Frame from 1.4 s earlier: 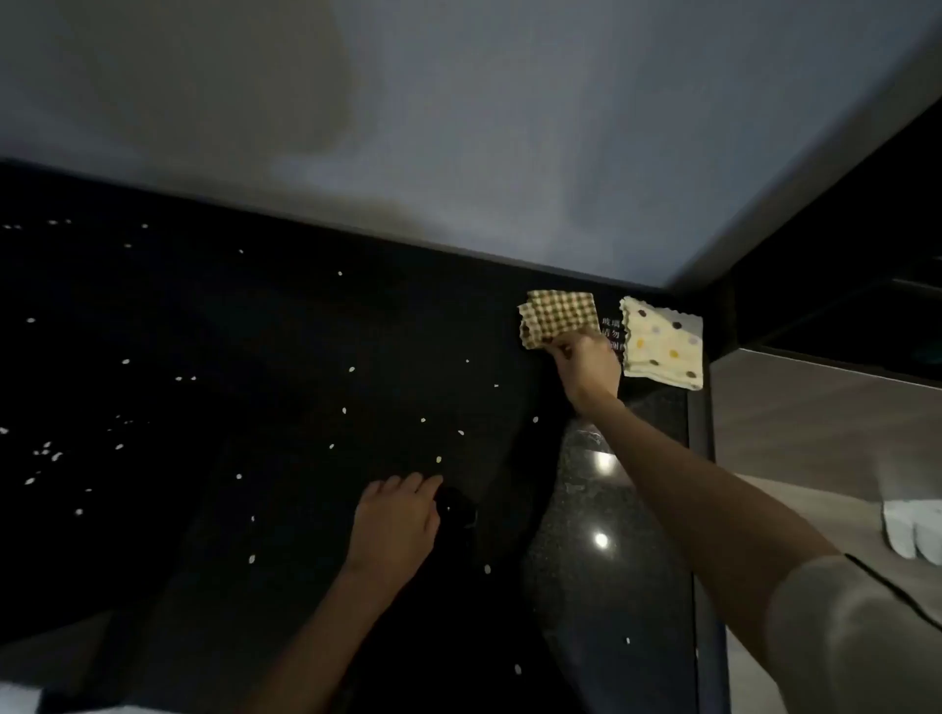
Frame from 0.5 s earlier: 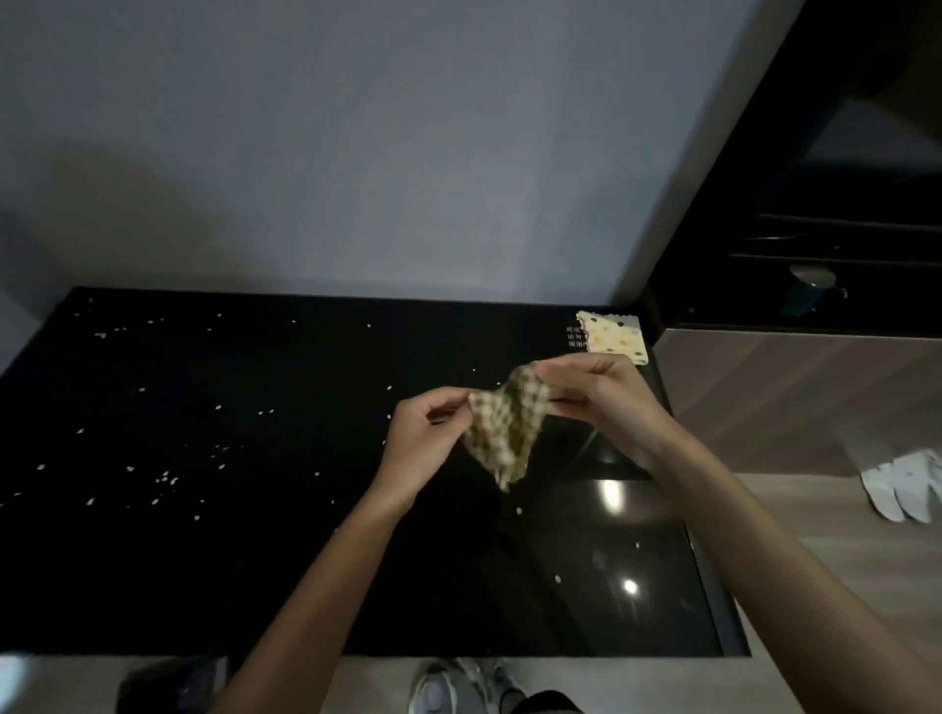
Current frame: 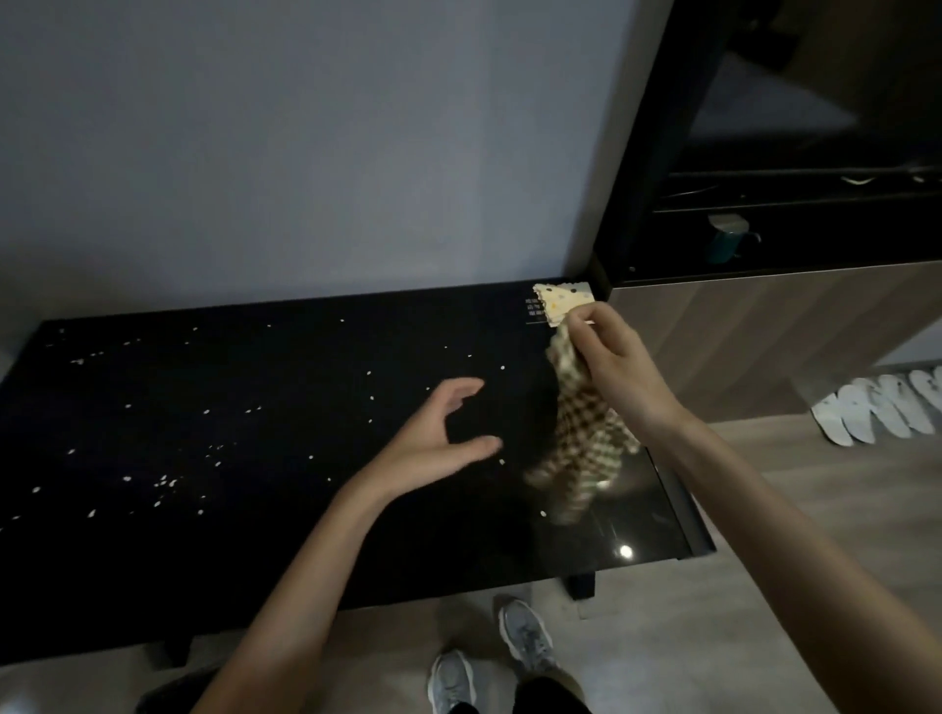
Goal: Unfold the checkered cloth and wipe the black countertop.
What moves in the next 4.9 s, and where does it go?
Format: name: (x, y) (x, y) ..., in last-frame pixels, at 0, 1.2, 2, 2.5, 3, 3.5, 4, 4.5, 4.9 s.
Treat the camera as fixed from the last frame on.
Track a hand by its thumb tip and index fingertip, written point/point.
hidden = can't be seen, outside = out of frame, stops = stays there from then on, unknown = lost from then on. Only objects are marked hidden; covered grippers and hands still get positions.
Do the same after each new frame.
checkered cloth: (584, 430) (634, 341) (648, 420) (534, 434) (562, 428) (492, 381) (620, 386) (630, 462) (521, 364)
left hand: (495, 440)/(488, 386) (604, 333)/(602, 337) (465, 519)/(461, 477) (437, 519)/(445, 477) (446, 446)/(419, 416) (440, 457)/(407, 429) (445, 450)/(407, 426) (446, 448)/(409, 427) (418, 414)/(396, 393)
right hand: (569, 317)/(563, 333) (655, 313)/(655, 313) (609, 447)/(602, 418) (533, 466)/(520, 424) (554, 403)/(591, 384) (481, 370)/(479, 339) (629, 373)/(611, 360) (601, 466)/(608, 439) (507, 367)/(507, 349)

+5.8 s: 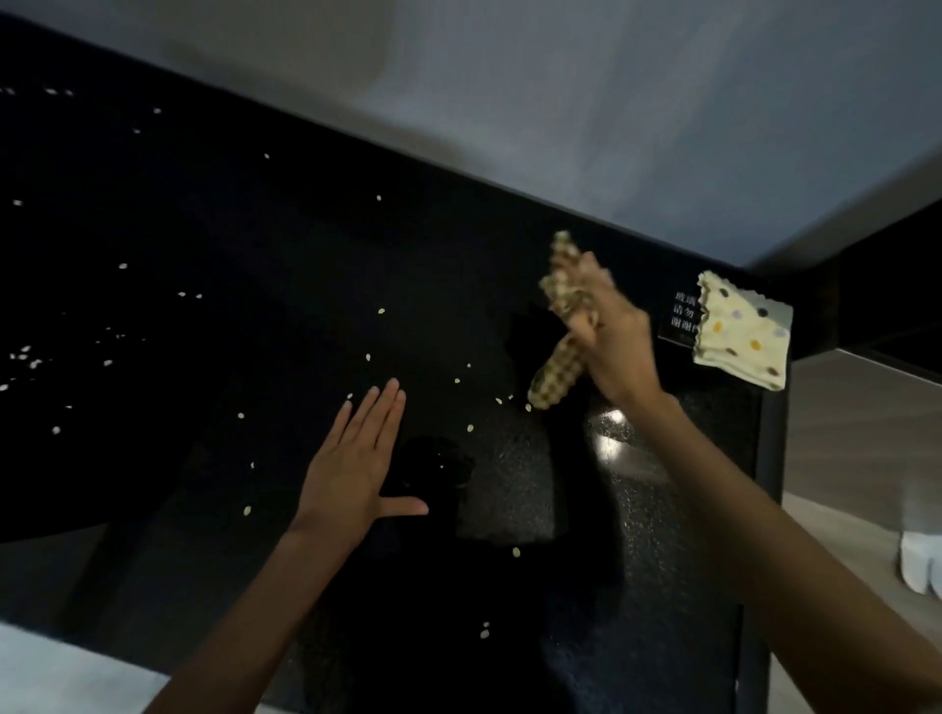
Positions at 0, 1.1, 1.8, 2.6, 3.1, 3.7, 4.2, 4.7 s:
checkered cloth: (564, 317) (395, 326) (581, 389) (419, 527) (543, 647) (301, 541) (473, 614) (552, 464)
left hand: (434, 512)/(382, 415) (430, 498)/(396, 385) (426, 470)/(408, 411) (212, 515)/(196, 445) (229, 518)/(211, 451) (195, 503)/(202, 444) (211, 527)/(207, 465) (276, 425)/(283, 367)
right hand: (568, 313)/(570, 256) (364, 290)/(342, 265) (578, 382)/(592, 340) (473, 505)/(465, 451) (561, 647)/(608, 624) (325, 528)/(343, 466) (442, 671)/(512, 623) (489, 461)/(560, 436)

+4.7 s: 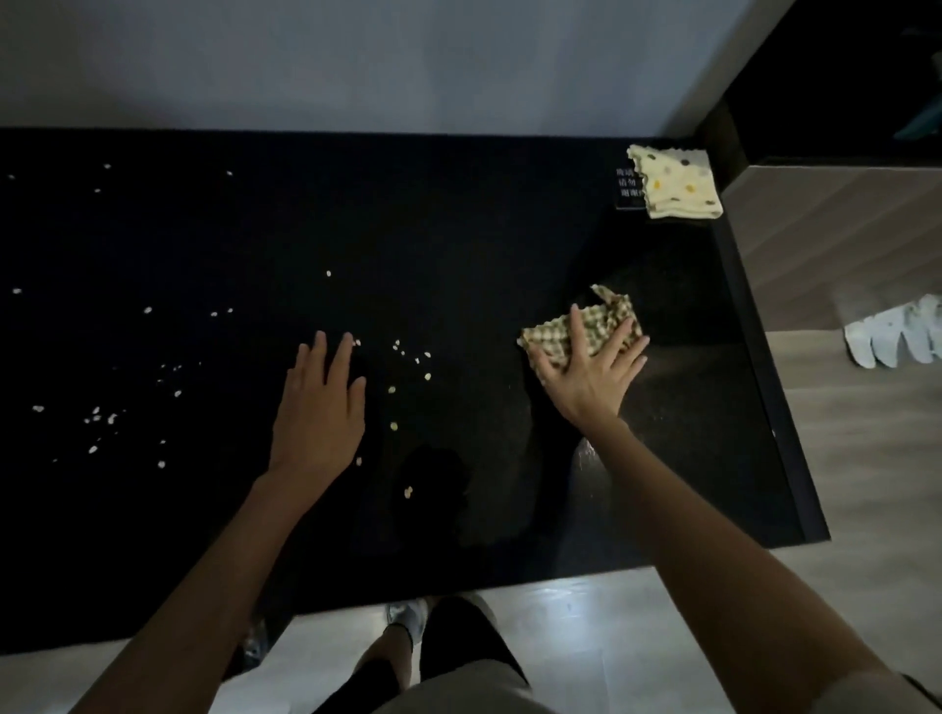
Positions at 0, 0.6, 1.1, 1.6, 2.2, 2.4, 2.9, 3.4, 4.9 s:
checkered cloth: (580, 333) (437, 151) (313, 258) (498, 263) (455, 319) (336, 338) (433, 397) (412, 428) (187, 413)
left hand: (359, 375)/(343, 330) (301, 311)/(288, 284) (278, 344)/(281, 283) (277, 405)/(273, 351) (260, 439)/(255, 385) (248, 460)/(255, 396) (304, 492)/(251, 427) (302, 491)/(255, 426) (102, 563)/(28, 500)
right hand: (531, 350)/(576, 312) (438, 171)/(440, 125) (352, 289)/(315, 262) (506, 278)/(495, 225) (444, 313)/(456, 270) (345, 345)/(317, 301) (462, 370)/(443, 328) (392, 436)/(415, 390) (176, 422)/(124, 396)

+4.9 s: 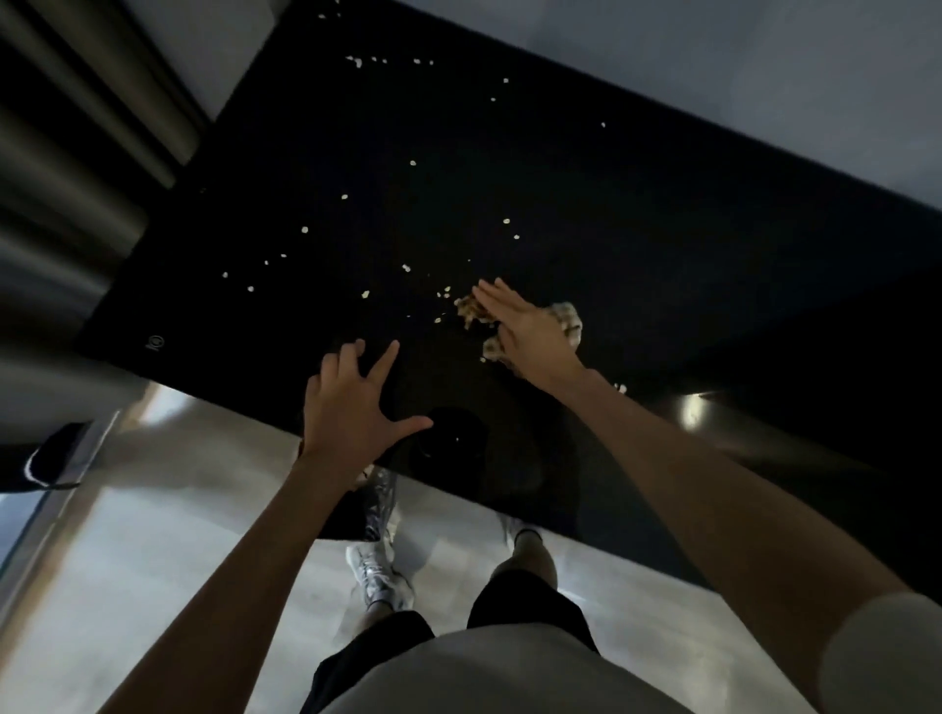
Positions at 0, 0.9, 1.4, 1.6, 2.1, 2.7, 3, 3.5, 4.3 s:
checkered cloth: (518, 324) (661, 438) (424, 306) (349, 329) (301, 362) (596, 257) (609, 234) (565, 87) (479, 58)
left hand: (431, 417)/(387, 340) (409, 424)/(386, 345) (306, 406)/(279, 330) (259, 420)/(228, 347) (175, 406)/(172, 343) (331, 225)/(315, 168) (393, 186)/(383, 140) (394, 161)/(388, 124) (294, 146)/(292, 115)
right hand: (505, 327)/(477, 288) (620, 413)/(675, 409) (396, 315)/(415, 269) (327, 340)/(330, 299) (322, 342)/(306, 297) (619, 234)/(654, 201) (604, 216)/(642, 199) (560, 85)/(573, 60) (517, 21)/outside

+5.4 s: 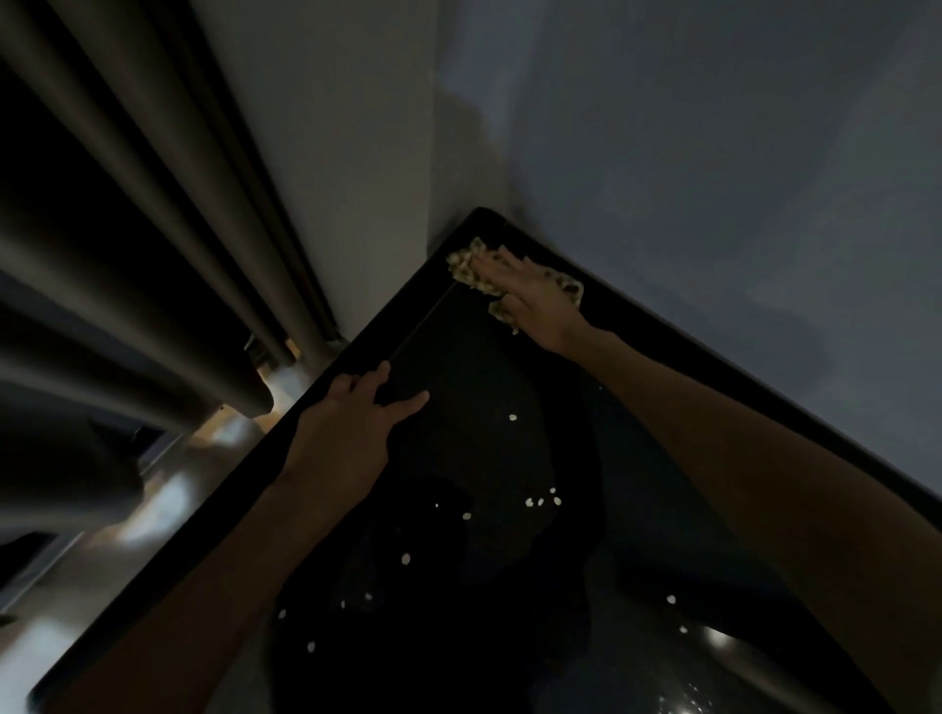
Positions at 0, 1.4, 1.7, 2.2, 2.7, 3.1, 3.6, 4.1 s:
checkered cloth: (512, 283) (697, 411) (612, 356) (471, 487) (351, 711) outside outside outside
left hand: (378, 422)/(434, 369) (395, 458)/(435, 403) (395, 451)/(424, 401) (281, 521)/(306, 463) outside/(182, 660) outside/(171, 707) outside outside
right hand: (508, 297)/(486, 262) (668, 397)/(700, 359) (596, 367)/(583, 314) (459, 506)/(425, 449) outside/(298, 668) outside outside outside

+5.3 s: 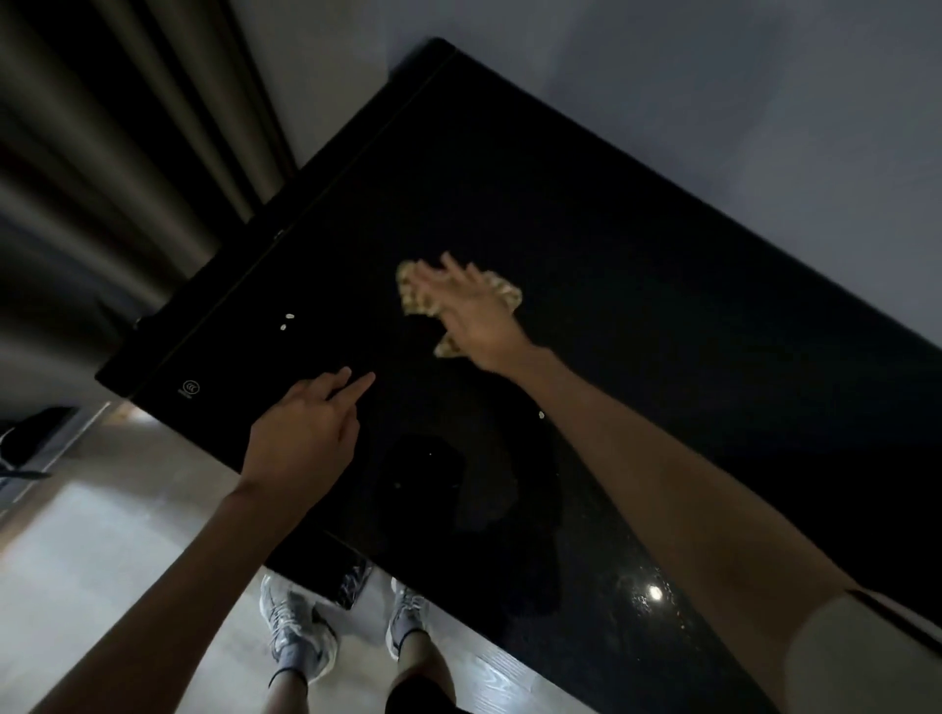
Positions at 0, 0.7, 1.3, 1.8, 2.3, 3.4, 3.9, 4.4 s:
checkered cloth: (453, 302) (629, 457) (470, 336) (293, 330) (267, 494) (478, 533) (226, 440) (629, 657)
left hand: (352, 411)/(369, 373) (353, 412)/(367, 372) (166, 380)/(176, 334) (99, 403)/(152, 343) (134, 402)/(157, 339) (180, 412)/(218, 362) (159, 412)/(188, 355) (378, 449)/(409, 403)
right hand: (453, 306)/(425, 269) (632, 460)/(657, 406) (439, 330)/(463, 285) (275, 358)/(248, 307) (234, 537)/(209, 490) (436, 520)/(477, 476) (196, 471)/(192, 416) (626, 657)/(672, 613)

